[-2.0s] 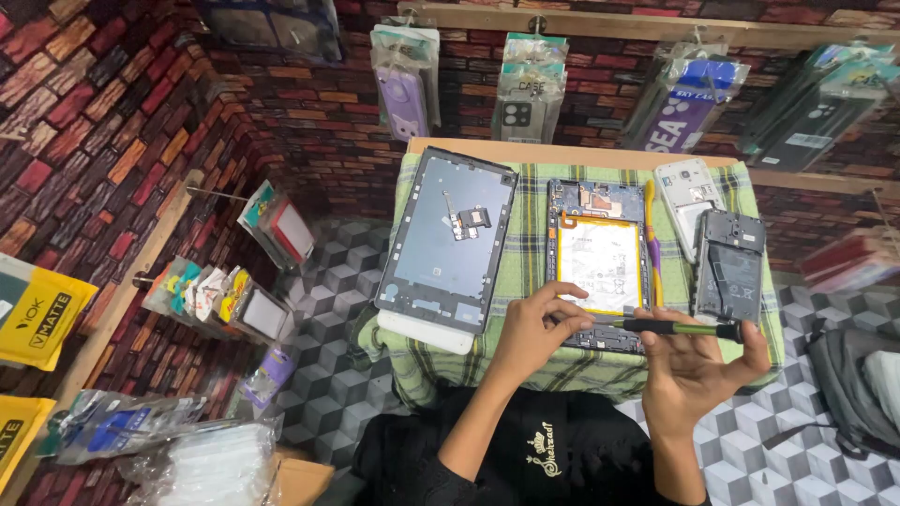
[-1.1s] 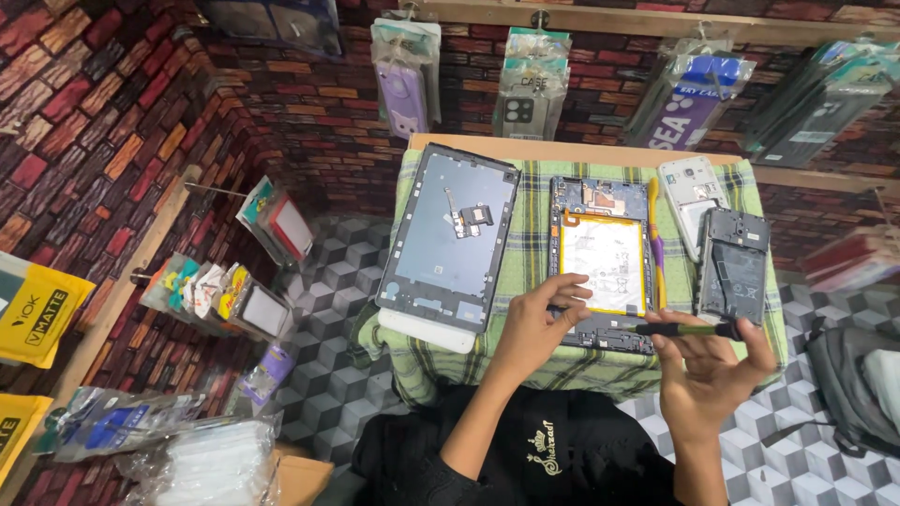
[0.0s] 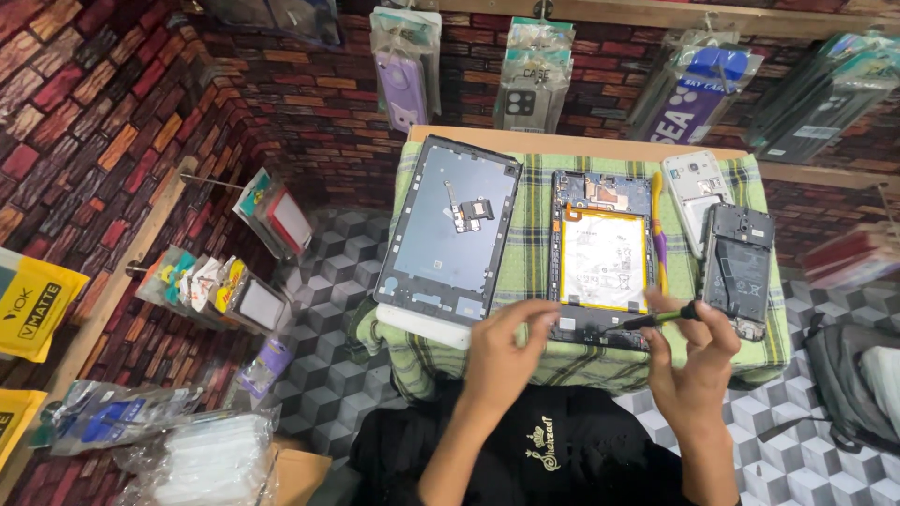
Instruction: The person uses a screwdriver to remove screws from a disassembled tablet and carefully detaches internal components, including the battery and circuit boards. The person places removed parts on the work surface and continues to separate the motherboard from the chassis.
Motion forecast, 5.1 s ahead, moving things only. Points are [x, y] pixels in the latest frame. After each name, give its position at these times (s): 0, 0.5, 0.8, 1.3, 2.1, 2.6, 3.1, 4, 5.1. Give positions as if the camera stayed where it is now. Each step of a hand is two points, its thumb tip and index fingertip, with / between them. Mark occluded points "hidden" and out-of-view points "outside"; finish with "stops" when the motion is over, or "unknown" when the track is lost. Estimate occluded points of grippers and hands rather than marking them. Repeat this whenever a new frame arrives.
black and green precision screwdriver: [652, 319] [652, 309] [647, 309] [644, 308] [655, 308] [658, 317] [668, 316] stops
left hand: [553, 315]/[553, 301] [470, 292]/[471, 279] [478, 292]/[475, 284] [464, 289]/[478, 278] [602, 314]/[598, 304] [598, 298]/[591, 287] [594, 300]/[592, 291] [577, 295]/[587, 294] [581, 298]/[586, 296]
right hand: [645, 328]/[691, 306] [638, 315]/[696, 294] [644, 315]/[683, 294] [634, 318]/[680, 296] [638, 319]/[693, 300] [621, 320]/[698, 304] [645, 323]/[718, 308] [660, 305]/[735, 322] [661, 312]/[733, 324]

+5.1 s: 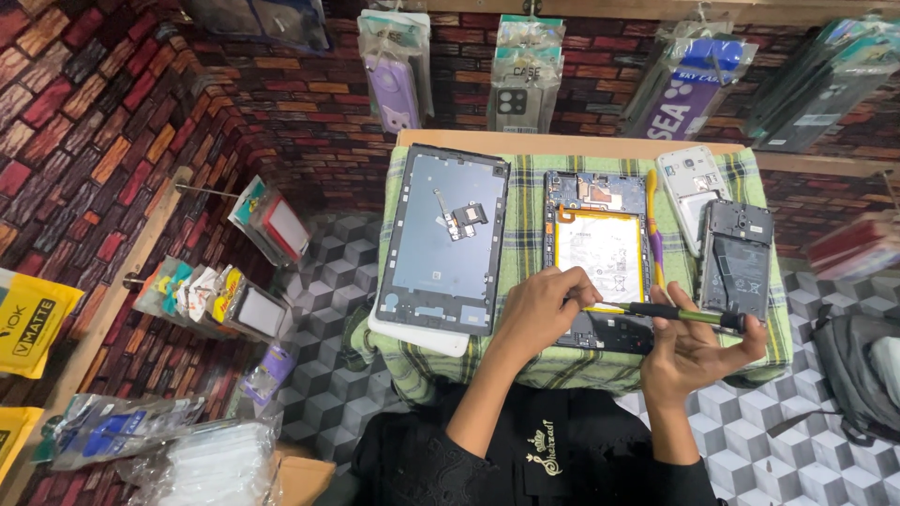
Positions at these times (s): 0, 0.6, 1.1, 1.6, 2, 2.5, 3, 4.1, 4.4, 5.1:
black and green precision screwdriver: [674, 313] [690, 341] [690, 323] [683, 322] [683, 324] [700, 333] [696, 330] [678, 324] stops
left hand: [581, 298]/[586, 295] [592, 294]/[591, 292] [603, 303]/[605, 288] [606, 305]/[611, 273] [605, 305]/[613, 279] [601, 302]/[610, 279] [607, 310]/[615, 284] [613, 320]/[621, 293] stops
right hand: [663, 310]/[736, 320] [675, 339]/[743, 342] [677, 318]/[748, 340] [667, 315]/[736, 339] [667, 319]/[734, 340] [682, 330]/[757, 343] [677, 325]/[753, 342] [665, 323]/[734, 333] stops

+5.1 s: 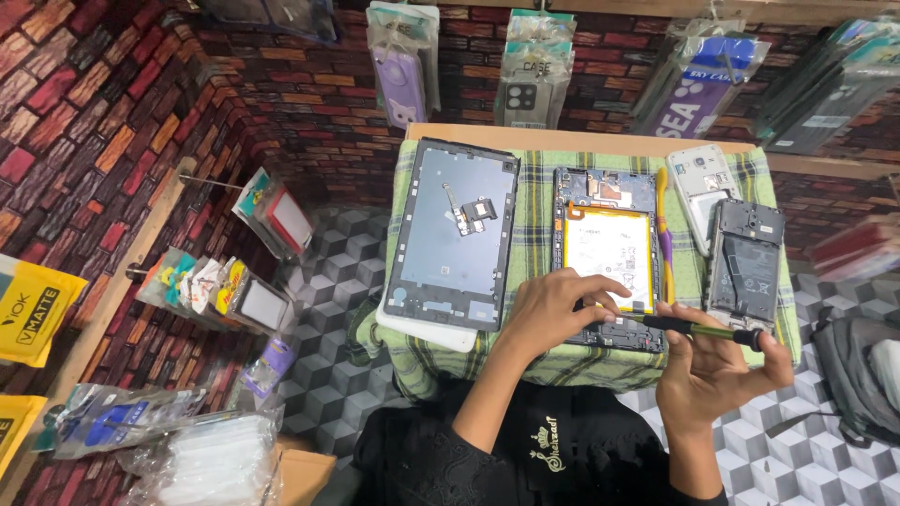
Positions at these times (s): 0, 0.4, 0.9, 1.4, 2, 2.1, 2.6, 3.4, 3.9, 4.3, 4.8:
black and green precision screwdriver: [686, 326] [701, 341] [686, 345] [684, 343] [672, 339] [671, 337] [674, 341] [672, 337] [676, 334] [665, 336] [668, 341]
left hand: [617, 318]/[626, 293] [617, 305]/[623, 285] [616, 306]/[620, 288] [617, 309]/[622, 291] [617, 332]/[614, 324] [619, 323]/[614, 316] [610, 297]/[603, 293] [612, 298]/[606, 288] stops
right hand: [675, 324]/[740, 339] [685, 340]/[758, 347] [675, 349]/[736, 339] [673, 349]/[735, 339] [656, 343]/[718, 330] [658, 346]/[715, 325] [655, 343]/[723, 334] [650, 345]/[713, 324] [647, 339]/[723, 326] [649, 349]/[703, 332] [641, 338]/[722, 332]

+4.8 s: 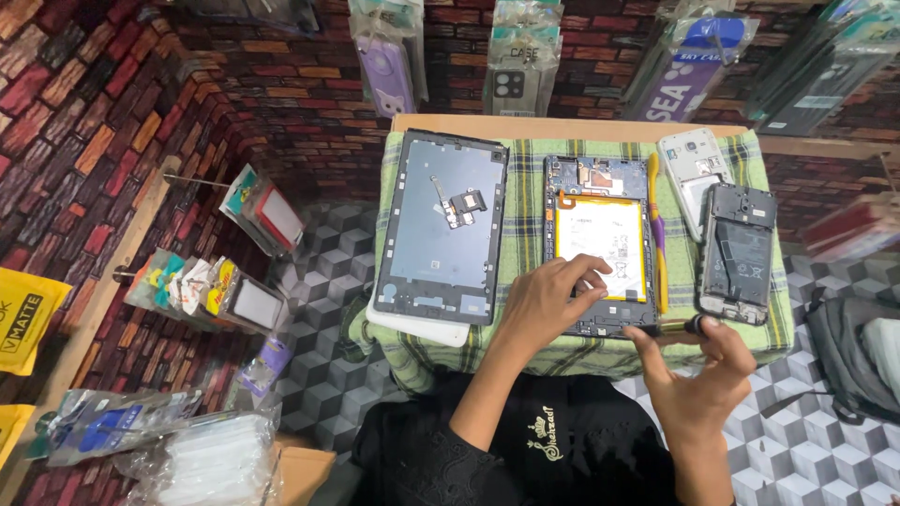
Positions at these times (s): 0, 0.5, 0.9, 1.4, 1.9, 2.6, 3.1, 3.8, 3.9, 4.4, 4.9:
black and green precision screwdriver: [662, 327] [667, 326] [687, 329] [706, 323] [702, 327] [703, 331] [703, 331] [697, 329] [694, 328] [688, 329] [679, 321]
left hand: [604, 292]/[604, 273] [604, 289]/[604, 273] [605, 290]/[603, 273] [613, 303]/[616, 293] [615, 307]/[620, 300] [618, 308]/[623, 300] [618, 308]/[619, 302] [617, 306]/[622, 292] stops
right hand: [635, 324]/[716, 317] [640, 331]/[711, 316] [666, 334]/[740, 322] [684, 320]/[765, 336] [683, 319]/[765, 348] [684, 322]/[767, 354] [686, 323]/[768, 353] [677, 325]/[751, 341] [673, 328]/[743, 339] [671, 328]/[742, 330] [672, 331]/[725, 320]

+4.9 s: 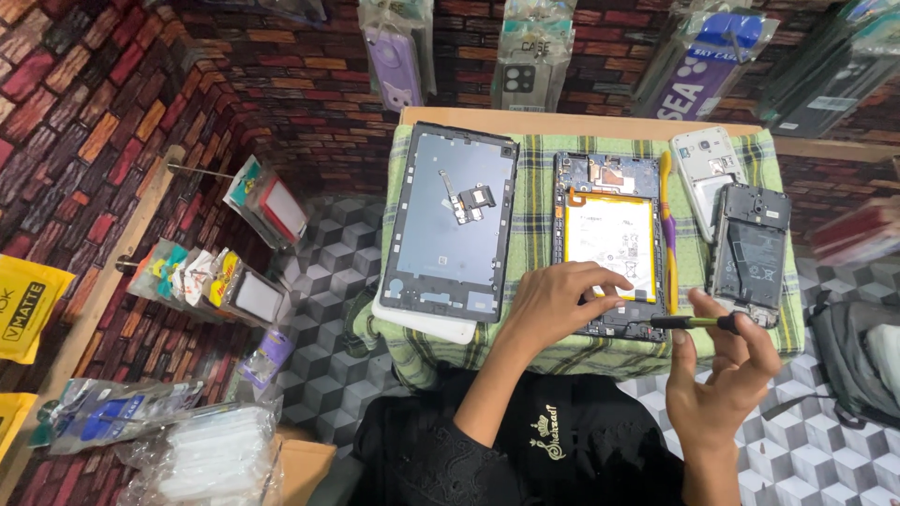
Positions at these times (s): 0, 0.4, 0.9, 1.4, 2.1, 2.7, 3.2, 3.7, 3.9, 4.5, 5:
black and green precision screwdriver: [685, 322] [673, 320] [669, 305] [674, 302] [669, 312] [685, 321] [721, 318] [732, 319] [718, 317] [709, 319] [710, 316]
left hand: [620, 306]/[626, 291] [615, 301]/[626, 287] [612, 302]/[619, 286] [611, 301]/[616, 287] [609, 302]/[615, 286] [609, 301]/[613, 286] [609, 301]/[612, 288] [607, 319]/[639, 312] stops
right hand: [678, 332]/[733, 322] [662, 322]/[728, 318] [646, 314]/[708, 286] [661, 312]/[716, 292] [655, 314]/[726, 298] [664, 329]/[742, 316] [699, 323]/[777, 327] [709, 320]/[790, 327] [697, 322]/[775, 325] [690, 325]/[766, 322] [692, 321]/[768, 316]

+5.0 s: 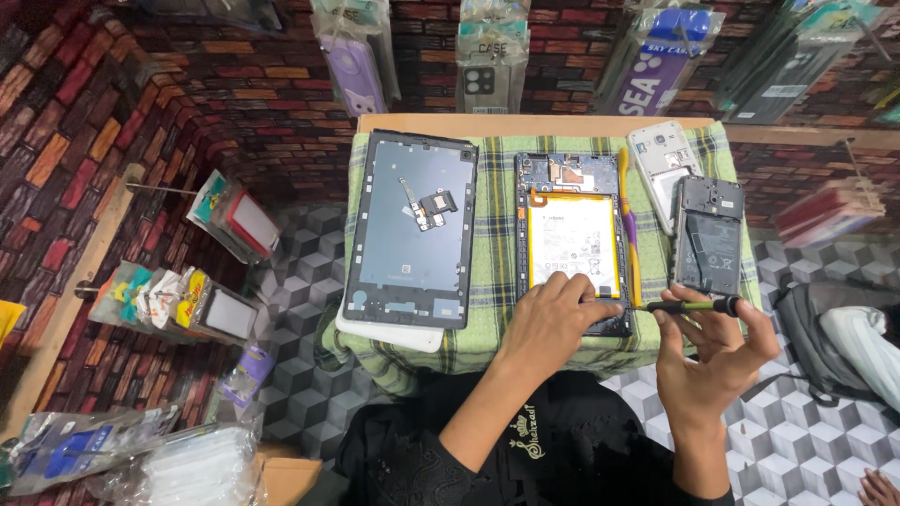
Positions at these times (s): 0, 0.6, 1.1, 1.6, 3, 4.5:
black and green precision screwdriver: [681, 305] [668, 300] [668, 288] [677, 287] [703, 305] [674, 321]
left hand: [586, 314]/[617, 310] [581, 311]/[614, 307] [597, 315]/[613, 305] [574, 293]/[574, 265] [576, 284]/[576, 258] [594, 300]/[598, 265]
right hand: [664, 311]/[734, 301] [653, 302]/[717, 290] [654, 298]/[715, 270] [657, 293]/[723, 276] [669, 304]/[770, 311] [643, 315]/[727, 331]

